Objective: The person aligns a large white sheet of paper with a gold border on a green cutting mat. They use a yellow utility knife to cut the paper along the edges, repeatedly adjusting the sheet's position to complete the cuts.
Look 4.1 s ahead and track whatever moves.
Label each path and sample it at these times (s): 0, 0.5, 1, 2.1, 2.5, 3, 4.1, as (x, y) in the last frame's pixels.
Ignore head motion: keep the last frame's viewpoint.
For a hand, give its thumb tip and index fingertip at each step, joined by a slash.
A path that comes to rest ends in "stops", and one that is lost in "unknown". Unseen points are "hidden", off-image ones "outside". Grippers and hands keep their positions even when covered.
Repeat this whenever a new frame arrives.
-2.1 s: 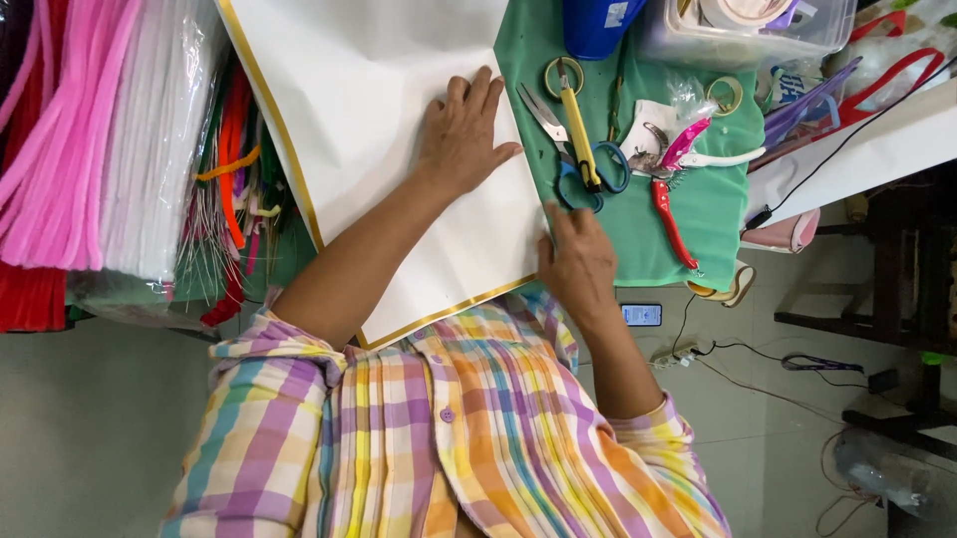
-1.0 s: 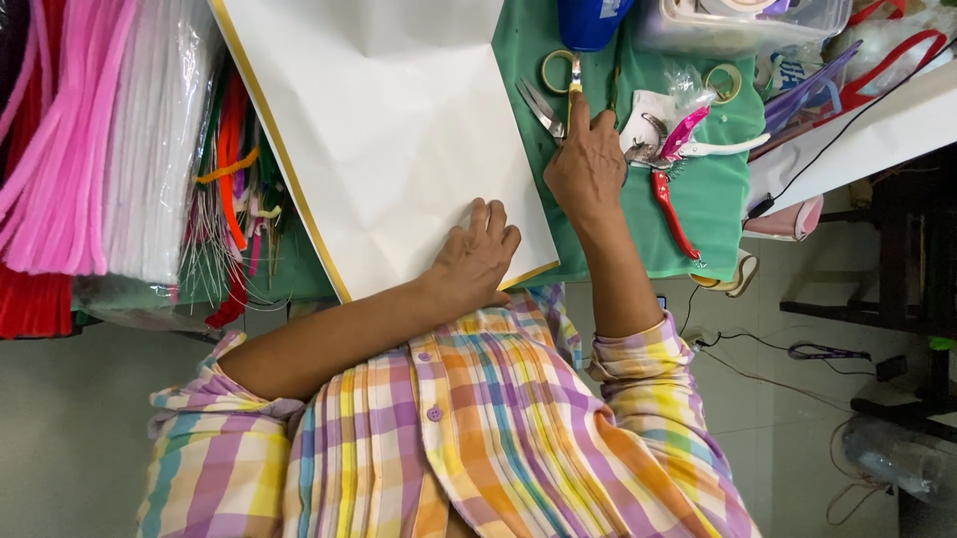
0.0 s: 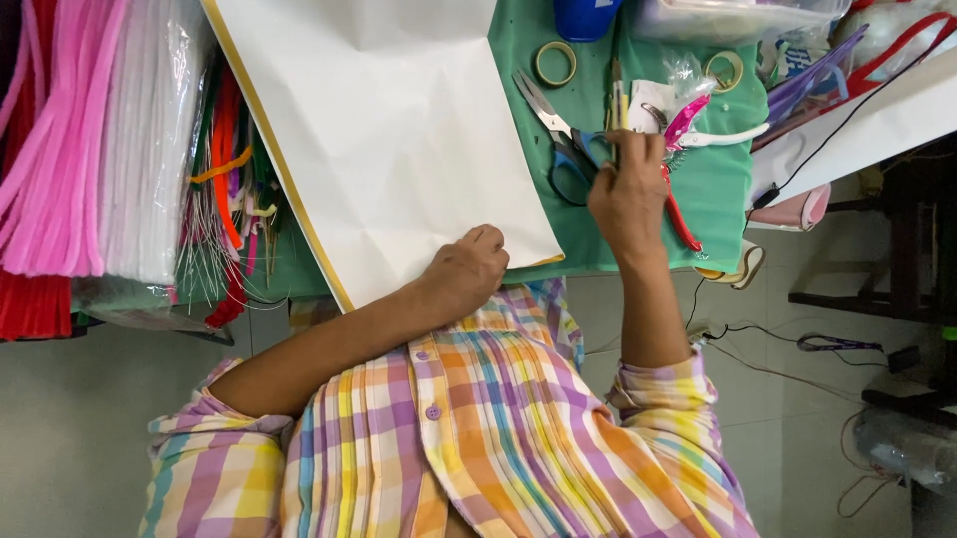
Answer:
yellow utility knife: (622, 120) (651, 223) (565, 245) (546, 241) (545, 234) (544, 233) (537, 214)
left hand: (498, 267)/(491, 267) (495, 266)/(487, 262) (489, 251)/(482, 251) (502, 162)/(484, 105) stops
right hand: (608, 168)/(610, 137) (642, 254)/(653, 217) (577, 268)/(571, 242) (557, 260)/(556, 238) (558, 249)/(558, 227) (557, 252)/(557, 225) (547, 231)/(548, 203)

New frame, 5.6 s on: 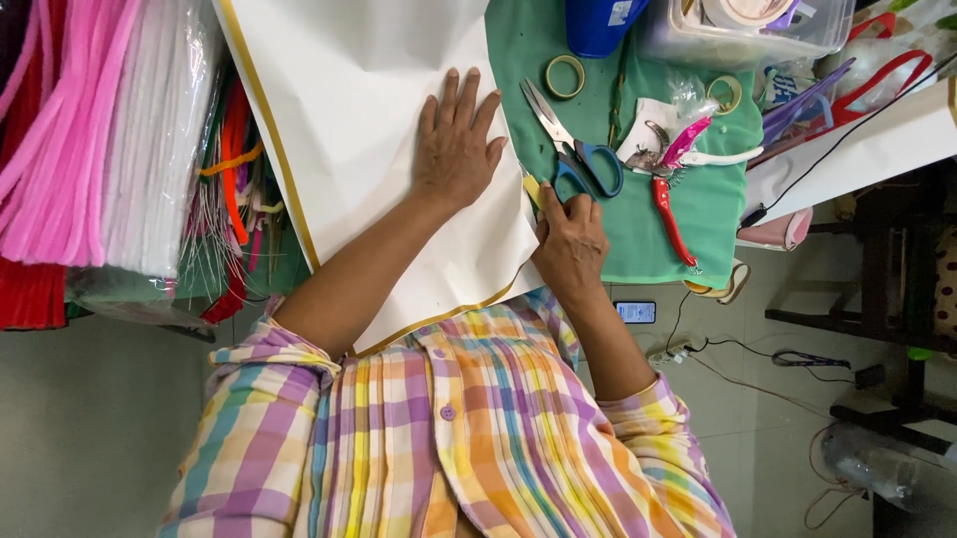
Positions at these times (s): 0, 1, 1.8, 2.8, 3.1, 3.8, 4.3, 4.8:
white paper sheet with gold border: (386, 149) (388, 151) (390, 148) (386, 106) (389, 96) (404, 72) (417, 49) outside
yellow utility knife: (534, 193) (524, 152) (514, 110) (589, 141) stops
left hand: (503, 137)/(495, 91) (504, 136)/(489, 85) (506, 137)/(490, 84) (488, 121)/(484, 82) (256, 18)/outside (244, 4)/(245, 37) outside (65, 139)/(11, 117)
right hand: (546, 213)/(548, 184) (545, 171)/(542, 145) (538, 134)/(533, 101) (515, 84)/(529, 34) (493, 16)/outside outside outside unknown

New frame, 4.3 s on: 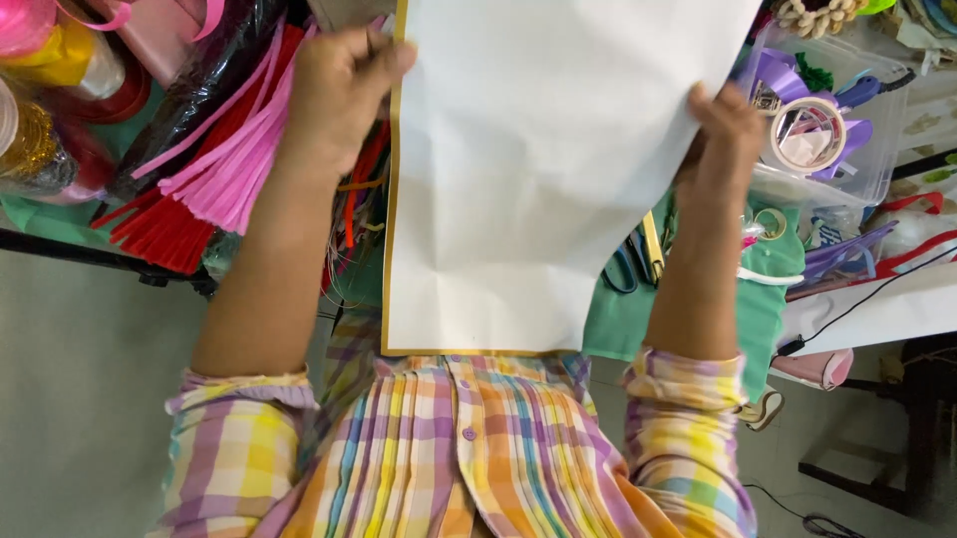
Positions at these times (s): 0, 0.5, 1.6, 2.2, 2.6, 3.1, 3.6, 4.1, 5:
white paper sheet with gold border: (531, 134) (603, 75) (560, 264) (500, 286) (488, 210) (493, 212) (491, 214) (496, 207) (501, 204)
left hand: (422, 43)/(400, 66) (375, 132)/(360, 115) (476, 300)/(476, 287) (409, 328)/(410, 325) (392, 300)/(382, 304) (404, 304)/(395, 302) (397, 303)/(393, 296) (402, 302)/(396, 299) (399, 289)/(396, 276)

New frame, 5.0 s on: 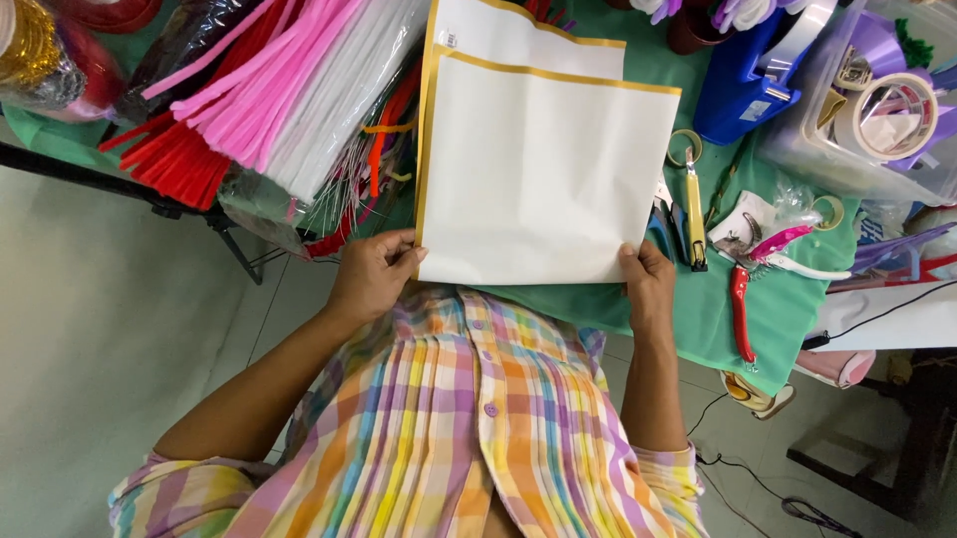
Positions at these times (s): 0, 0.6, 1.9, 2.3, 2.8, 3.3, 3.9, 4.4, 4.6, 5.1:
white paper sheet with gold border: (538, 169) (524, 162) (517, 159) (522, 155) (519, 154) (509, 145) (506, 115) (494, 105) (479, 110) (514, 174)
left hand: (423, 252)/(421, 237) (416, 244)/(411, 220) (408, 232)/(403, 210) (396, 225)/(396, 202) (390, 224)/(393, 199) (369, 209)/(375, 185) (344, 170)/(325, 127) (369, 196)/(347, 170) (383, 211)/(361, 180) (414, 232)/(402, 206)
right hand: (630, 252)/(619, 254) (634, 259)/(620, 262) (630, 263)/(620, 282) (639, 274)/(634, 251) (648, 257)/(640, 273) (632, 245)/(632, 232) (633, 250)/(640, 258) (640, 260)/(640, 271) (636, 262)/(626, 270) (599, 286)/(600, 296)

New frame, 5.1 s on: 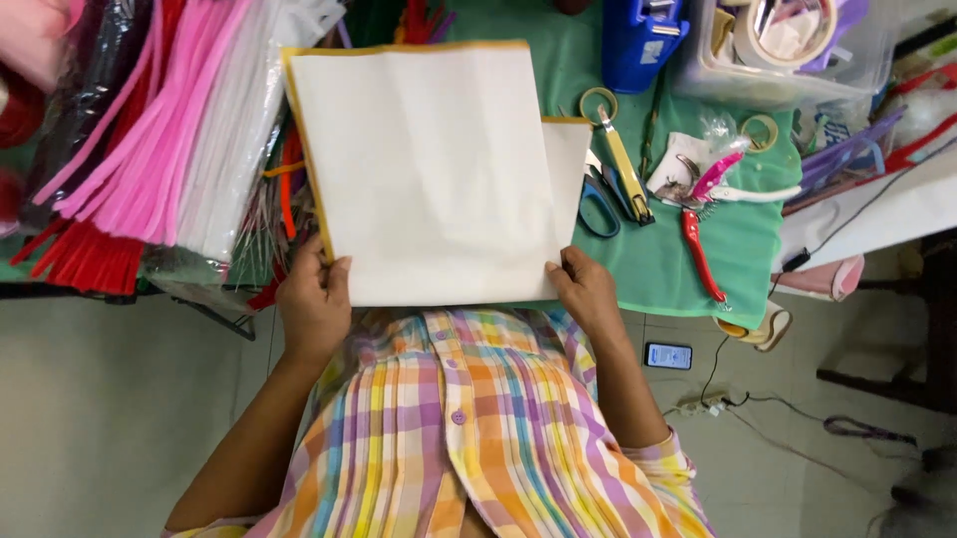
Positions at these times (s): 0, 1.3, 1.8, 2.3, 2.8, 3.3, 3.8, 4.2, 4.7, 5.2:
white paper sheet with gold border: (434, 176) (450, 172) (455, 168) (453, 167) (440, 169) (456, 166) (450, 162) (443, 163) stops
left hand: (346, 259)/(328, 237) (377, 264)/(365, 242) (378, 255)/(369, 236) (373, 256)/(367, 237) (364, 260)/(348, 234) (367, 225)/(350, 202) (491, 220)/(498, 197) (542, 212)/(540, 173) (550, 224)/(538, 172) (534, 219)/(536, 172)
right hand: (553, 263)/(558, 273) (561, 221)/(563, 228) (563, 220)/(571, 218) (574, 215)/(576, 221) (558, 212)/(561, 229) (567, 217)/(570, 225) (565, 211)/(566, 227) (561, 217)/(565, 221) (564, 266)/(569, 244) (508, 264)/(539, 202)

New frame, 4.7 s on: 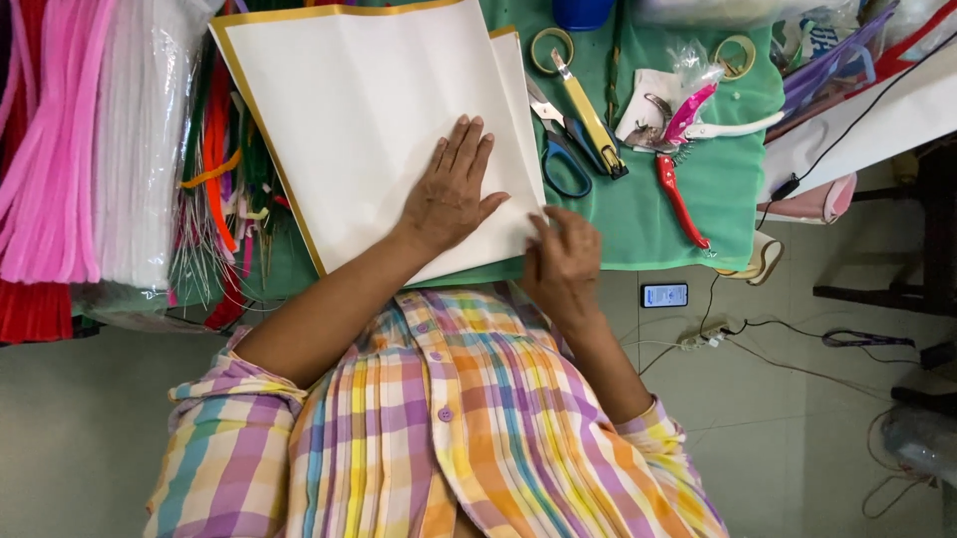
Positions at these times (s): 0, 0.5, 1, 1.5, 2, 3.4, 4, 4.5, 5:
yellow utility knife: (589, 120) (589, 120) (589, 120) (589, 120) (589, 120) (582, 108) (598, 271) (597, 267) (589, 260)
left hand: (510, 194)/(489, 138) (494, 189)/(488, 138) (498, 191)/(485, 139) (495, 191)/(484, 133) (497, 188)/(486, 136) (497, 185)/(492, 144) (497, 179)/(494, 138) (501, 179)/(501, 137) (507, 182)/(499, 135)
right hand: (529, 238)/(531, 214) (470, 245)/(494, 172) (461, 197)/(481, 105) (450, 106)/(464, 29) (497, 125)/(501, 82) (593, 131)/(608, 127) (613, 288)/(617, 273) (612, 284)/(613, 271) (602, 275)/(603, 257)

